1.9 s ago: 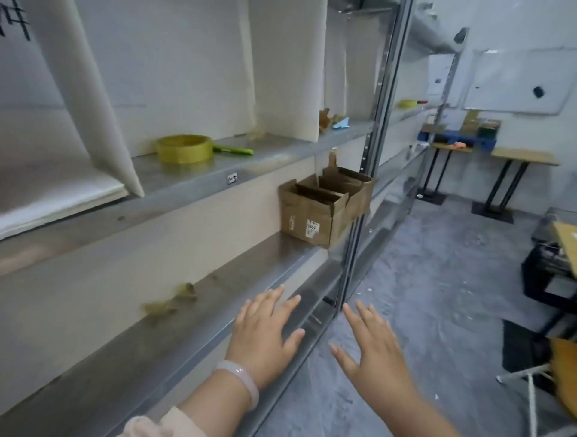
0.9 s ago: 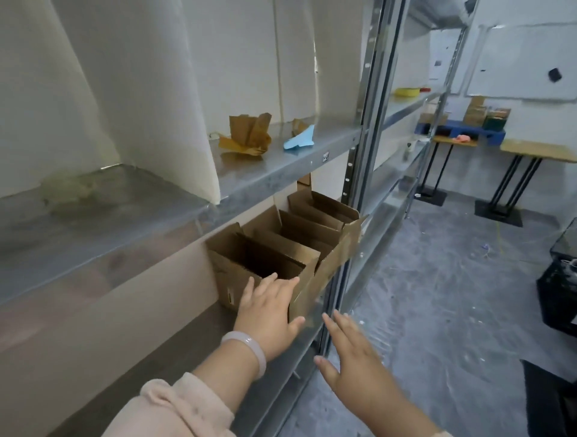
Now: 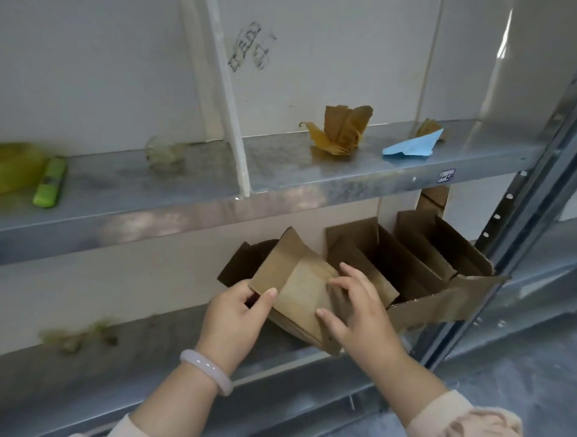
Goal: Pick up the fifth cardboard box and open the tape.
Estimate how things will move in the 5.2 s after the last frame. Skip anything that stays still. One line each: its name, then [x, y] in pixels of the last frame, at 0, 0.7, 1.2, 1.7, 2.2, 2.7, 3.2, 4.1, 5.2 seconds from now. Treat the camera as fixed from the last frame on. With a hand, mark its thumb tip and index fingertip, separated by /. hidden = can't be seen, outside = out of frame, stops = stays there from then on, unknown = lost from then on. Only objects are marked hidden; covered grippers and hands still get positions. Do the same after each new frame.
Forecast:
small brown cardboard box: [288, 290] [254, 288] [239, 295] [188, 310] [187, 300] [200, 311] [197, 312] [194, 303] [194, 312]
strip of clear packing tape: hidden [316, 281] [296, 271] [250, 288] [296, 267] [264, 290] [268, 287] [255, 298] [273, 313]
left hand: [273, 288]/[275, 293] [210, 292]/[211, 296] [191, 295]/[160, 280] [251, 303]/[248, 270] [179, 292]/[179, 262] [140, 328]/[143, 296] [198, 331]/[188, 293] [195, 319]/[186, 284] [241, 336]/[225, 288]
right hand: [316, 311]/[324, 284] [319, 270]/[319, 272] [303, 257]/[298, 260] [258, 276]/[252, 281] [306, 256]/[300, 254] [291, 273]/[281, 269] [287, 268]/[278, 262] [250, 314]/[252, 295] [273, 301]/[267, 299]

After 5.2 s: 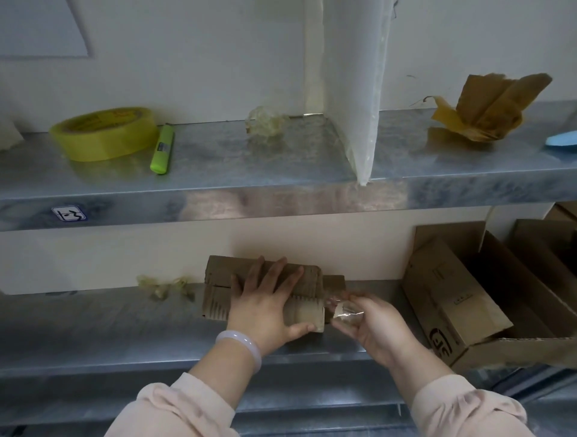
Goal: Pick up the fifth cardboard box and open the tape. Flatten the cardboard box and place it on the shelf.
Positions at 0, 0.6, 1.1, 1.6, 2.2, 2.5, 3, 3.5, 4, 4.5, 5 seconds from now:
small brown cardboard box: [269, 293] [278, 290] [263, 301] [263, 301] [263, 301] [263, 301] [251, 345] [253, 349] [272, 354] [295, 361] [309, 368]
strip of clear packing tape: [346, 310] [390, 313] [325, 311] [317, 313] [247, 309] [230, 305] [123, 292] [134, 292] [143, 293] stops
left hand: [312, 328]/[299, 274] [315, 315]/[302, 264] [343, 318]/[338, 284] [310, 304]/[321, 290] [249, 295]/[253, 297] [224, 313]/[232, 295] [132, 284]/[130, 288] [145, 285]/[149, 273] [251, 350]/[275, 312] [288, 359]/[303, 321] [312, 378]/[326, 338]
right hand: [348, 298]/[340, 294] [387, 291]/[379, 291] [332, 298]/[331, 299] [325, 331]/[314, 308] [246, 326]/[243, 296] [230, 307]/[227, 302] [211, 324]/[236, 297] [220, 333]/[259, 293] [256, 339]/[286, 300] [289, 347]/[311, 309] [318, 362]/[335, 321]

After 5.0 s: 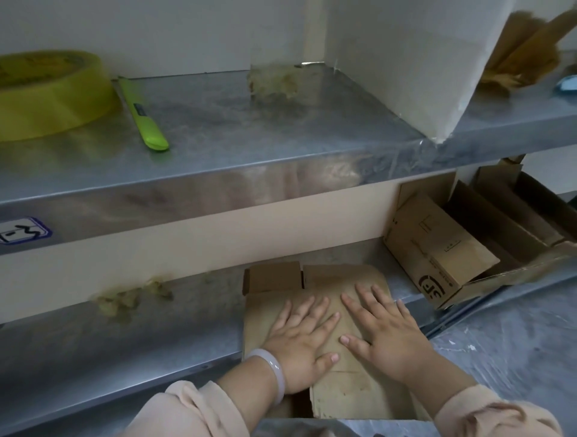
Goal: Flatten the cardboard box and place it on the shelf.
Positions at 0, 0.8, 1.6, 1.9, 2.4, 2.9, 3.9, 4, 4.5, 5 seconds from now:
small brown cardboard box: [329, 341] [329, 337] [318, 302] [316, 299] [316, 303] [319, 300] [348, 298] [346, 291] [342, 286] [350, 304]
left hand: [337, 350]/[340, 308] [310, 391]/[320, 305] [294, 314]/[285, 259] [292, 309]/[280, 257] [291, 351]/[288, 276] [310, 324]/[291, 275] [366, 283]/[377, 249] [363, 254]/[371, 235] [365, 245]/[377, 230] [347, 318]/[350, 283]
right hand: [345, 335]/[344, 289] [357, 312]/[364, 272] [363, 351]/[349, 286] [371, 321]/[347, 273] [374, 338]/[350, 287] [383, 333]/[358, 283] [398, 273]/[397, 263] [395, 268]/[395, 252] [375, 277]/[371, 271] [458, 295]/[441, 299]

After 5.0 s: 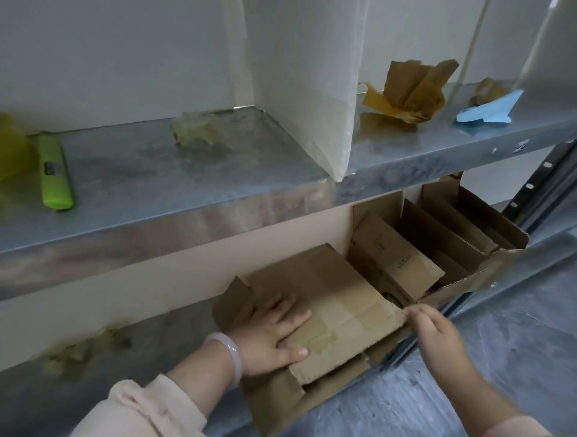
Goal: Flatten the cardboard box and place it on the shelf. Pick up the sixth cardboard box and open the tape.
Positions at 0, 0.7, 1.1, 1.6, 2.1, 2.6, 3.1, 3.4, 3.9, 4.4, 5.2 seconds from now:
small brown cardboard box: [311, 332] [285, 335] [290, 342] [217, 400] outside outside outside outside outside outside hidden
left hand: [306, 348]/[310, 309] [293, 370]/[296, 326] [262, 366]/[231, 341] [165, 427]/[121, 393] outside unknown
right hand: [410, 311]/[396, 316] [309, 339]/[306, 316] [317, 333]/[330, 294] [271, 380]/[272, 316] outside outside outside outside outside outside unknown

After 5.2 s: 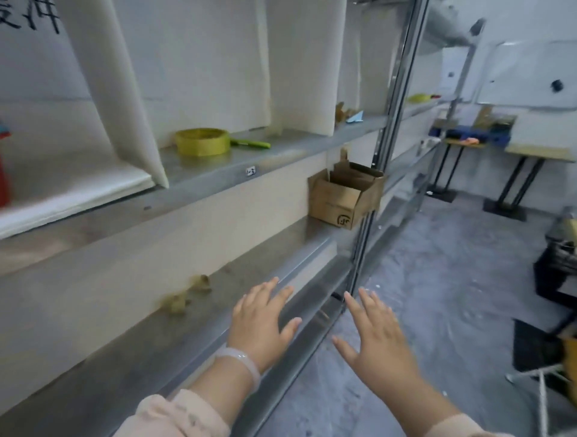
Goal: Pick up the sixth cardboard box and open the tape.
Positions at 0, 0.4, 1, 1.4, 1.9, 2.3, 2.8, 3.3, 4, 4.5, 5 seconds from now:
cardboard box with SF logo: [341, 200] [341, 200] [341, 200] [345, 188] [353, 181] [333, 192] [318, 204] [317, 204] [306, 210] [308, 210] [314, 196]
strip of clear packing tape: hidden hidden hidden hidden hidden [349, 181] [330, 191] [322, 193] [318, 196] [321, 219] [315, 201]
left hand: [298, 321]/[289, 300] [338, 251]/[332, 230] [358, 208]/[356, 194] [365, 200]/[363, 187] [352, 172]/[349, 170] [328, 185]/[324, 184] [319, 206]/[317, 202] [314, 205]/[312, 201] [331, 200]/[308, 191] [321, 197]/[306, 189] [311, 191]/[304, 177]
right hand: [335, 335]/[345, 288] [351, 273]/[360, 247] [365, 218]/[373, 201] [371, 206]/[372, 191] [367, 183]/[366, 170] [352, 187]/[351, 176] [332, 194]/[327, 188] [323, 191]/[325, 191] [319, 192]/[322, 192] [322, 211]/[319, 214] [312, 201]/[316, 197]

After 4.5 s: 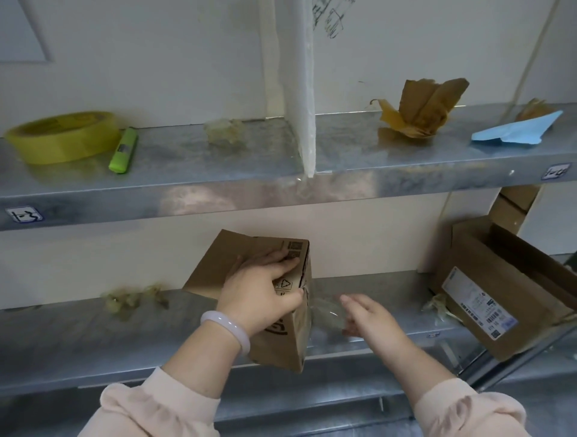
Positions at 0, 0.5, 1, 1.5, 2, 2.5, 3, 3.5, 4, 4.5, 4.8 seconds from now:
cardboard box with SF logo: [261, 297] [250, 288] [231, 283] [222, 300] [229, 297] [231, 301] [224, 308] [214, 304] stops
strip of clear packing tape: [328, 313] [302, 284] [282, 287] [287, 281] [293, 273] [274, 273] [322, 303] [293, 285] [267, 286] [247, 289] [191, 294]
left hand: [304, 288]/[302, 253] [245, 277]/[253, 241] [215, 281]/[198, 248] [183, 301]/[181, 276] [257, 303]/[244, 267] [262, 293]/[241, 268] [257, 315]/[247, 278] [285, 297]/[282, 263] [262, 279]/[271, 262] [243, 291]/[246, 265] [189, 301]/[193, 285]
right hand: [338, 299]/[335, 300] [298, 281]/[306, 279] [280, 284]/[273, 272] [310, 280]/[296, 278] [299, 273]/[309, 278] [287, 264]/[276, 261] [332, 277]/[323, 277] [290, 283]/[296, 268] [268, 288]/[266, 278] [246, 285]/[246, 277] [192, 299]/[190, 290]

